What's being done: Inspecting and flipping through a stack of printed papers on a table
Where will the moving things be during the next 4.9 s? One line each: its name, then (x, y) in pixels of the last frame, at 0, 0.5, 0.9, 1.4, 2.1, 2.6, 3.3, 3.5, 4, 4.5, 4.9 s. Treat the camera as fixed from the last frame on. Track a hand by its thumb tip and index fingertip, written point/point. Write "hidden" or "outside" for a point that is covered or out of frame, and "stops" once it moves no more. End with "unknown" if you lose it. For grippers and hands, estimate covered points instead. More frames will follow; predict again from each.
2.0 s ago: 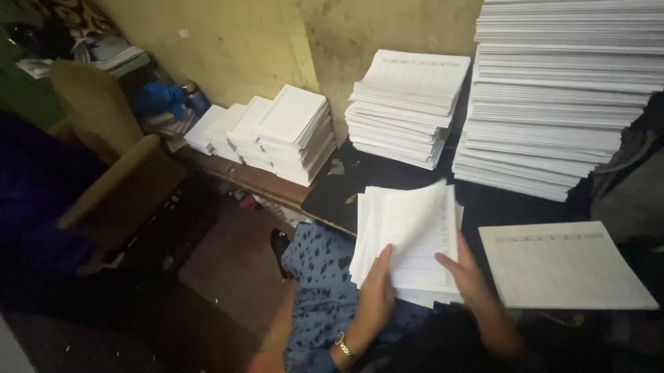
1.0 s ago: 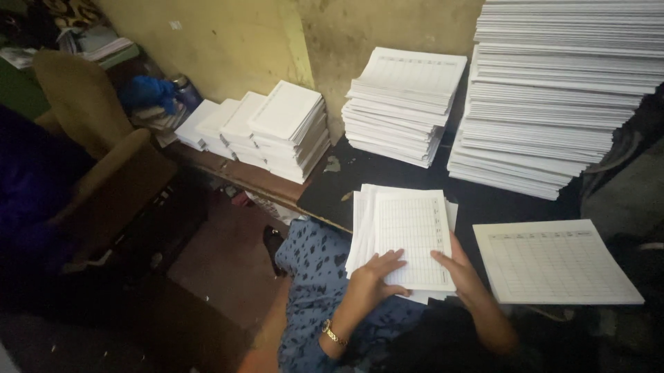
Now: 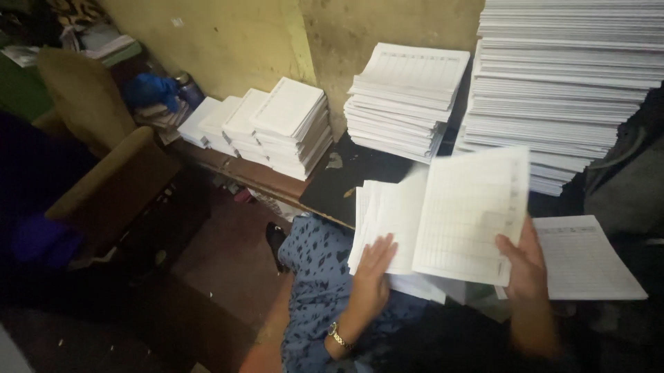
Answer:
left hand: (375, 274)/(396, 245) (409, 284)/(405, 251) (406, 286)/(404, 256) (397, 284)/(396, 246) (388, 276)/(382, 239) (401, 289)/(397, 252) (393, 277)/(392, 255) (370, 269)/(357, 241) (386, 276)/(395, 240) (386, 265)/(382, 240) (401, 280)/(398, 251)
right hand: (498, 238)/(512, 201) (438, 245)/(443, 222) (455, 236)/(436, 220) (438, 247)/(443, 222) (445, 240)/(455, 215) (441, 244)/(442, 222) (456, 236)/(440, 228) (437, 249)/(445, 224) (499, 238)/(510, 205) (441, 247)/(444, 228) (439, 249)/(444, 224)

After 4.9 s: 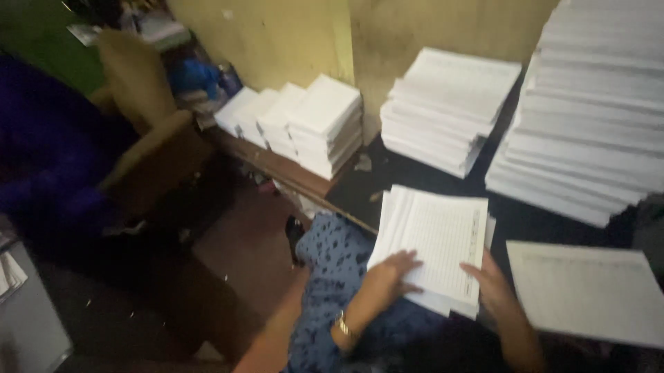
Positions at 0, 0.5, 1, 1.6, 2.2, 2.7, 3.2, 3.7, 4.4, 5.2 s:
left hand: (420, 292)/(420, 263) (420, 292)/(418, 259) (414, 277)/(421, 267) (394, 286)/(402, 247) (377, 268)/(378, 238) (474, 329)/(512, 340) (430, 297)/(437, 266) (428, 293)/(433, 275) (416, 291)/(423, 293) (396, 294)/(416, 250)
right hand: (462, 266)/(471, 242) (461, 268)/(468, 242) (486, 253)/(471, 251) (473, 265)/(479, 248) (468, 261)/(478, 242) (467, 265)/(470, 243) (467, 265)/(472, 243) (484, 254)/(470, 243) (490, 254)/(466, 238) (473, 266)/(477, 249)

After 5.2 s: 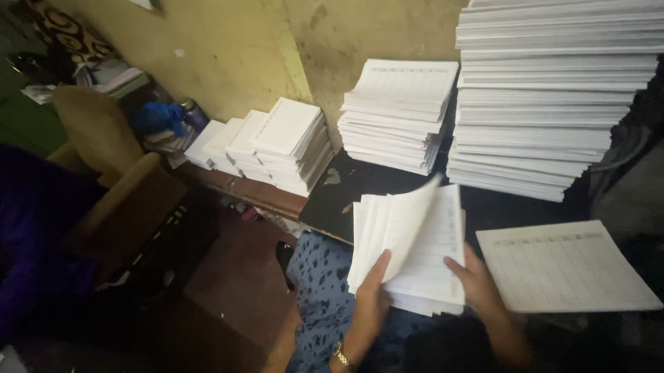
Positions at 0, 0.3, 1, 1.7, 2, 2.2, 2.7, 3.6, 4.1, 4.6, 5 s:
left hand: (377, 302)/(387, 255) (383, 296)/(391, 265) (406, 301)/(407, 279) (358, 278)/(359, 262) (377, 292)/(387, 258) (348, 251)/(333, 234) (363, 255)/(380, 261) (382, 232)/(356, 179) (384, 202)/(367, 186) (382, 227)/(350, 170) (389, 206)/(363, 175)
right hand: (447, 260)/(449, 242) (511, 253)/(520, 223) (441, 258)/(440, 241) (484, 252)/(485, 248) (454, 255)/(470, 228) (428, 268)/(443, 236) (415, 279)/(430, 248) (433, 223)/(456, 198) (440, 208)/(454, 196) (415, 219)/(443, 190) (429, 213)/(444, 190)

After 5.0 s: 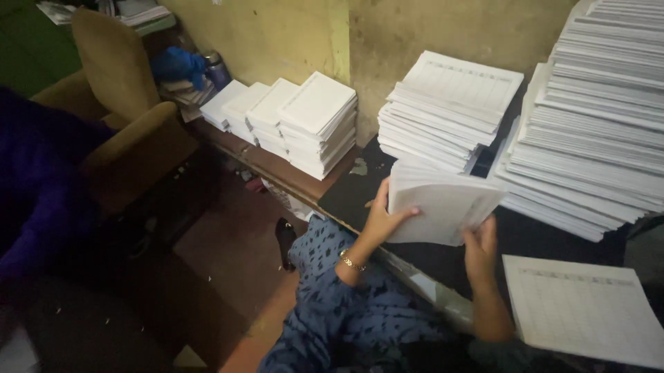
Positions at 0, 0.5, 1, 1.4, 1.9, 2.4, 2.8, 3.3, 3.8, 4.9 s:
left hand: (423, 211)/(400, 172) (416, 227)/(397, 177) (369, 184)/(383, 160) (372, 189)/(397, 160) (416, 236)/(389, 164) (418, 206)/(407, 177) (413, 217)/(408, 186) (409, 212)/(405, 187) (408, 217)/(406, 195) (397, 261)/(396, 265)
right hand: (460, 225)/(480, 205) (452, 230)/(475, 212) (461, 224)/(473, 214) (460, 224)/(471, 213) (462, 227)/(473, 214) (466, 222)/(491, 208) (465, 220)/(477, 215) (461, 228)/(483, 217) (471, 233)/(485, 215) (411, 255)/(414, 248)

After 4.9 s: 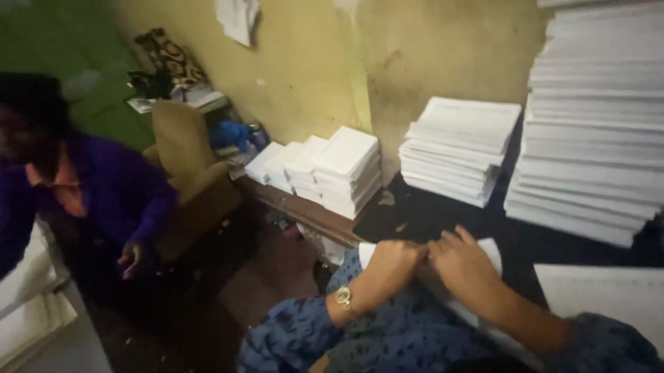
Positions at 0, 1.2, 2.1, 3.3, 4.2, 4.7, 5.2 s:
left hand: (418, 261)/(417, 264) (392, 282)/(383, 283) (424, 287)/(423, 271) (415, 233)/(407, 205) (413, 228)/(411, 215) (418, 240)/(417, 233) (399, 250)/(402, 244)
right hand: (431, 260)/(434, 255) (414, 285)/(417, 281) (434, 274)/(441, 281) (482, 256)/(497, 233) (486, 244)/(490, 231) (496, 263)/(505, 270) (468, 265)/(519, 236)

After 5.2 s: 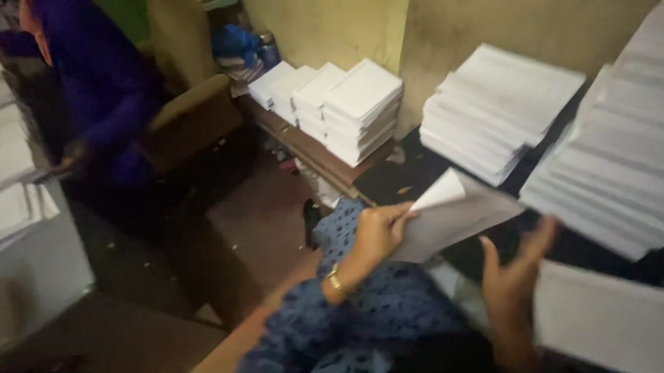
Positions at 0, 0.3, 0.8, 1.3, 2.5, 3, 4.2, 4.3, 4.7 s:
left hand: (411, 214)/(416, 208) (420, 252)/(432, 244) (402, 257)/(409, 258) (397, 253)/(403, 257) (373, 244)/(381, 243) (367, 237)/(368, 242) (366, 276)/(366, 268) (358, 272)/(360, 264) (420, 277)/(414, 272)
right hand: (483, 238)/(550, 218) (435, 246)/(435, 230) (445, 263)/(440, 258) (440, 256)/(436, 253) (461, 248)/(450, 245) (452, 242)/(445, 237) (450, 277)/(442, 270) (445, 268)/(444, 268) (447, 259)/(454, 264)

